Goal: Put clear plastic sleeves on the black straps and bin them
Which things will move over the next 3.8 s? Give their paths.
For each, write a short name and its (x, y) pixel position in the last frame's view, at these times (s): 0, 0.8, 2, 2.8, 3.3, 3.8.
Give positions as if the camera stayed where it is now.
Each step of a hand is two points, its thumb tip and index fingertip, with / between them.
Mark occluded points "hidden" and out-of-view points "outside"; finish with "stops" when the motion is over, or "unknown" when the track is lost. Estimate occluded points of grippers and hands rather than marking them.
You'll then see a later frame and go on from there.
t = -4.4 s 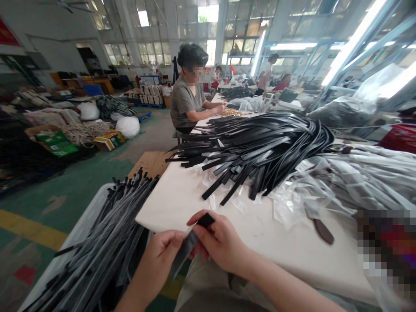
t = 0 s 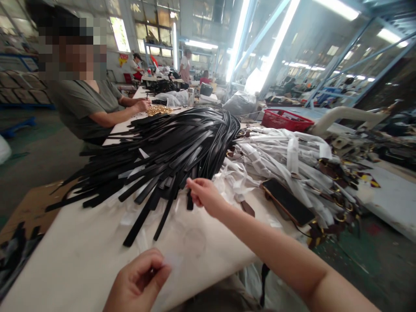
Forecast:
black strap: (191, 178) (226, 201) (232, 210) (238, 216) (208, 219) (194, 224)
clear plastic sleeve: (171, 263) (159, 285) (163, 288) (163, 298) (166, 307) outside
left hand: (171, 265)/(161, 283) (161, 290)/outside (168, 288)/(165, 304) (169, 294)/outside (170, 297)/outside (158, 302)/outside
right hand: (186, 178)/(187, 191) (184, 256)/(192, 260) (187, 261)/(192, 267) (195, 275)/(198, 278) (191, 246)/(181, 255) (182, 234)/(168, 245)

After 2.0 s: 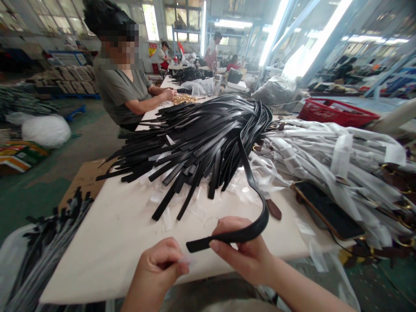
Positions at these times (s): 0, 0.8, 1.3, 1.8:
black strap: (263, 204) (271, 211) (231, 209) (216, 211)
clear plastic sleeve: (186, 260) (186, 268) (187, 277) (177, 293)
left hand: (191, 262)/(188, 274) (193, 267)/(188, 287) (192, 270)/(189, 290) (182, 270)/(178, 294)
right hand: (212, 243)/(216, 250) (220, 257)/(222, 261) (216, 230)/(203, 237) (207, 218)/(191, 225)

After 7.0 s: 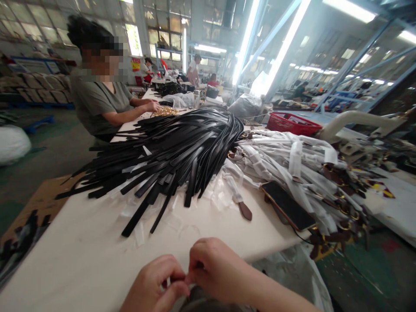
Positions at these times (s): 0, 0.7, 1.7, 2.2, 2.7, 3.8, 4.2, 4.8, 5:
black strap: hidden hidden (216, 203) (219, 205) (218, 208) (205, 204) (205, 206) (203, 206) (197, 215)
clear plastic sleeve: (187, 280) (165, 262) (161, 297) (163, 304) (176, 296) outside (173, 309) (168, 297) (158, 311)
left hand: (186, 287)/(182, 294) (162, 263)/(159, 271) (166, 294)/(152, 301) (172, 278)/(170, 302) (177, 294)/(176, 301) (178, 289)/outside (178, 278)/(180, 310) (177, 278)/(173, 305) (172, 276)/(163, 311)
right hand: (188, 283)/(190, 285) (170, 244)/(168, 223) (176, 266)/(182, 266) (179, 261)/(180, 261) (185, 271)/(198, 276) (175, 286)/(187, 284) (175, 283)/(190, 287) (180, 255)/(173, 267) (191, 225)/(182, 238)

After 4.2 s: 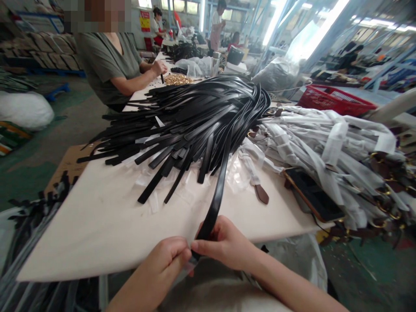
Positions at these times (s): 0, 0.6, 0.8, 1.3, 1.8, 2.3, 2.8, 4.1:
black strap: (220, 184) (218, 184) (211, 192) (202, 201) (209, 222) (159, 246) (90, 298) hidden
clear plastic sleeve: (185, 270) (181, 261) (172, 271) (161, 264) (172, 257) (130, 288) outside hidden
left hand: (191, 246)/(191, 272) (189, 246)/(185, 267) (184, 245)/(176, 272) (171, 240)/(165, 269) (176, 238)/(173, 262) (133, 254)/(141, 264) (68, 300)/(100, 289) outside
right hand: (189, 253)/(202, 256) (193, 229)/(186, 237) (206, 202)/(195, 212) (194, 207)/(189, 219) (187, 225)/(180, 227) (170, 211)/(173, 222) outside/(76, 311) (214, 218)/(215, 206)

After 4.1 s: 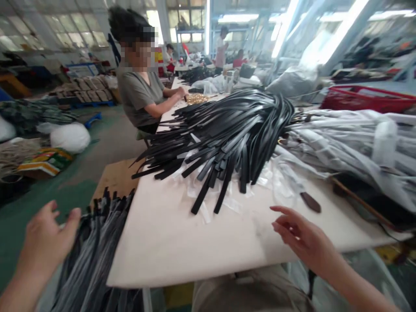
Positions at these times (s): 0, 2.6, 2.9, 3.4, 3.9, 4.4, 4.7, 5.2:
black strap: hidden hidden hidden hidden hidden (285, 146) (314, 190) (319, 185)
clear plastic sleeve: hidden (268, 243) (271, 236) (269, 226) (268, 217) (267, 227) (259, 238) (264, 238)
left hand: (78, 205)/(66, 202) (279, 246)/(264, 257) (277, 232)/(270, 242) (277, 232)/(264, 226) (283, 226)/(263, 233) (275, 229)/(260, 241) (264, 226)/(259, 235) (270, 234)/(256, 246)
right hand: (274, 225)/(269, 213) (283, 259)/(264, 235) (279, 243)/(265, 225) (276, 235)/(276, 236) (271, 195)/(274, 202) (274, 169)/(284, 178) (317, 250)/(305, 252) (298, 211)/(291, 220)

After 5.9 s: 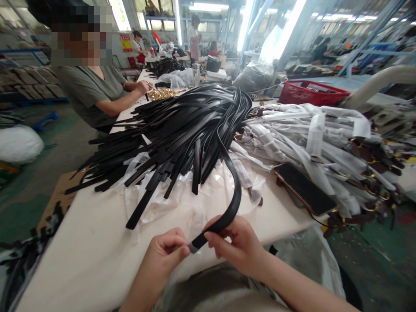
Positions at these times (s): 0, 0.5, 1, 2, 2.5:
black strap: (237, 191) (203, 207) (190, 235) (160, 251) (144, 253)
clear plastic sleeve: (191, 250) (171, 284) outside outside outside
right hand: (204, 237)/(204, 242) (185, 247)/(176, 264) (149, 291)/(137, 286) (135, 259)/(130, 262) (150, 212)/(138, 232)

